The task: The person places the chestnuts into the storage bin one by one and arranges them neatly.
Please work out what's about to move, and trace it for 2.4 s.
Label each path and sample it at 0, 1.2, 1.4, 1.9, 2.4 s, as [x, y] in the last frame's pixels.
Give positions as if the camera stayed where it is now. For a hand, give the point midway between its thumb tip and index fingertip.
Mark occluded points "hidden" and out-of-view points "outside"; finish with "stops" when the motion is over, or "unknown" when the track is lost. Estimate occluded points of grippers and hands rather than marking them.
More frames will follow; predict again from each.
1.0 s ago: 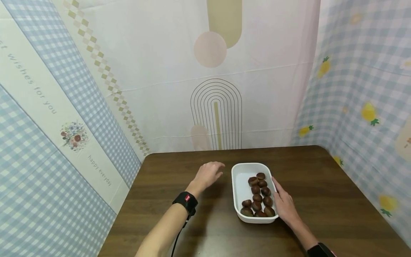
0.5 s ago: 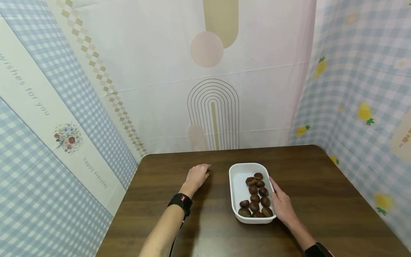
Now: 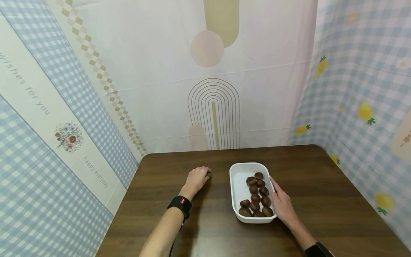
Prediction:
brown chestnut: [209, 174] [233, 174] [237, 178] [244, 185] hidden
left hand: [211, 174] [236, 174] [240, 177] [248, 184] unknown

